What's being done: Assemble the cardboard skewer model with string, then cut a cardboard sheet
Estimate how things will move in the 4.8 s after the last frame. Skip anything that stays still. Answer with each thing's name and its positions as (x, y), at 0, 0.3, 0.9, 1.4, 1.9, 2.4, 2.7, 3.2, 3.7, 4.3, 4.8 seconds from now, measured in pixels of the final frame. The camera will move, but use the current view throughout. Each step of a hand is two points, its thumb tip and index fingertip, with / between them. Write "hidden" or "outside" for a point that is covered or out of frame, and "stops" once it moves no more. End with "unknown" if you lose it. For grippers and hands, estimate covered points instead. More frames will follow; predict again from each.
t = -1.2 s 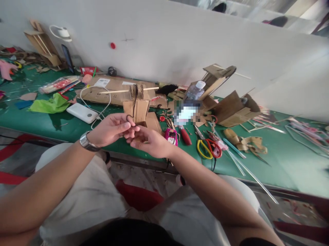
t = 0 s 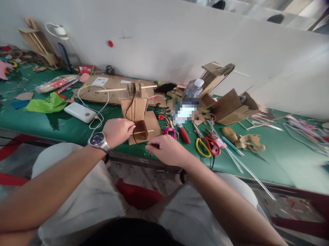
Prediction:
black string: (134, 135) (134, 134) (133, 135) (133, 133) (132, 115) (131, 113) (131, 113) (131, 113) (132, 130) (130, 133) (130, 134)
left hand: (135, 126)/(131, 130) (127, 127)/(127, 129) (123, 132)/(123, 132) (132, 132)/(132, 132) (134, 132)/(138, 131) (136, 136)/(141, 130) (136, 136)/(137, 134) (133, 131)/(138, 126) (133, 163)/(140, 168) (134, 187)/(140, 191) (133, 188)/(145, 188)
right hand: (147, 147)/(150, 156) (146, 150)/(146, 155) (144, 147)/(140, 147) (146, 141)/(141, 140) (142, 152)/(136, 141) (138, 155)/(137, 138) (137, 155)/(136, 140) (139, 153)/(135, 143) (140, 157)/(136, 157) (139, 156)/(131, 152) (139, 166)/(136, 169)

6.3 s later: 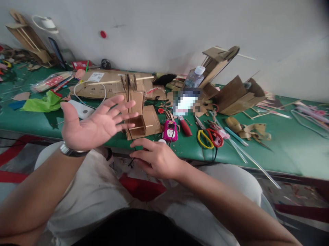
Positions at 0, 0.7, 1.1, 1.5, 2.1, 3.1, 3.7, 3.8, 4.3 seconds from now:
cardboard model with wooden skewers: (132, 108) (131, 112) (131, 113) (130, 112) (121, 110) (119, 113) stops
black string: (130, 133) (128, 131) (126, 131) (127, 131) (127, 127) (130, 122) stops
left hand: (86, 108)/(128, 103) (123, 136)/(119, 141) (122, 137)/(120, 138) (121, 129)/(127, 125) (125, 129)/(125, 130) (129, 136)/(127, 136) (133, 136)/(131, 134) (133, 136)/(133, 133) (141, 138)/(141, 139)
right hand: (136, 159)/(131, 157) (139, 156)/(133, 155) (140, 154)/(128, 150) (142, 156)/(126, 158) (147, 145)/(136, 145) (138, 131)/(139, 128) (138, 126)/(142, 122) stops

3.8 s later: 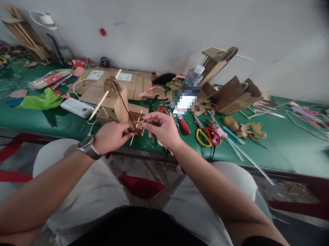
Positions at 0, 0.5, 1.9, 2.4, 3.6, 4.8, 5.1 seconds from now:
left hand: (134, 134)/(133, 131) (142, 136)/(141, 137) (139, 131)/(137, 134) (138, 127)/(131, 135) (138, 128)/(132, 134) (133, 136)/(125, 143) (134, 140)/(126, 145)
right hand: (140, 123)/(143, 119) (139, 124)/(142, 120) (145, 127)/(143, 126) (153, 121)/(151, 116) (147, 130)/(145, 132) (154, 124)/(151, 126) (157, 119)/(155, 119)

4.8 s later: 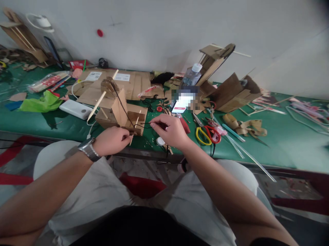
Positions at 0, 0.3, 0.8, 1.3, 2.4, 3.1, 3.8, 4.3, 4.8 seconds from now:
cardboard model with wooden skewers: (117, 109) (117, 109) (118, 110) (129, 108) stops
left hand: (133, 136)/(124, 143) (133, 140)/(125, 145) (126, 140)/(123, 144) (127, 137)/(123, 142) (133, 135)/(127, 134) (131, 133)/(125, 135) (128, 132)/(123, 135) (129, 132)/(125, 133) (129, 134)/(124, 134)
right hand: (152, 123)/(150, 125) (156, 119)/(153, 119) (151, 125)/(148, 126) (147, 131)/(145, 129) (142, 130)/(143, 131) (138, 133)/(137, 131) stops

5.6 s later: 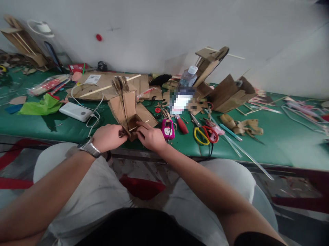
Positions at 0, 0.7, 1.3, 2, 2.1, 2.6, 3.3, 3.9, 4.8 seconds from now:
black string: (127, 124) (128, 124) (130, 122) (152, 119) (153, 119) (159, 120) (168, 121) (168, 123) (150, 130)
left hand: (128, 136)/(122, 137) (125, 135)/(121, 141) stops
right hand: (137, 132)/(137, 131) (134, 138)/(133, 136) (145, 124)/(144, 123) (186, 106)/(187, 107) (189, 106)/(190, 108) (205, 107)/(206, 109) (222, 112)/(227, 113) (216, 121)/(217, 121) (177, 119)/(170, 123)

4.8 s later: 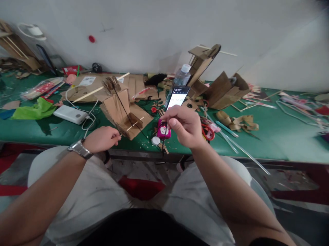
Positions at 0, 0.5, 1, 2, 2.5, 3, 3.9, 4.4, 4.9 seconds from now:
black string: (141, 130) (132, 131) stops
left hand: (120, 138)/(116, 144) (111, 134)/(110, 139) (114, 135)/(110, 137) (113, 135)/(110, 136) (113, 135)/(111, 138) (115, 136)/(111, 138) (114, 137)/(112, 141) stops
right hand: (168, 118)/(163, 121) (144, 124)/(138, 122) (143, 124)/(141, 126) (144, 126)/(141, 127) (143, 125)/(140, 126) (146, 126)/(144, 128) (143, 125)/(141, 127) stops

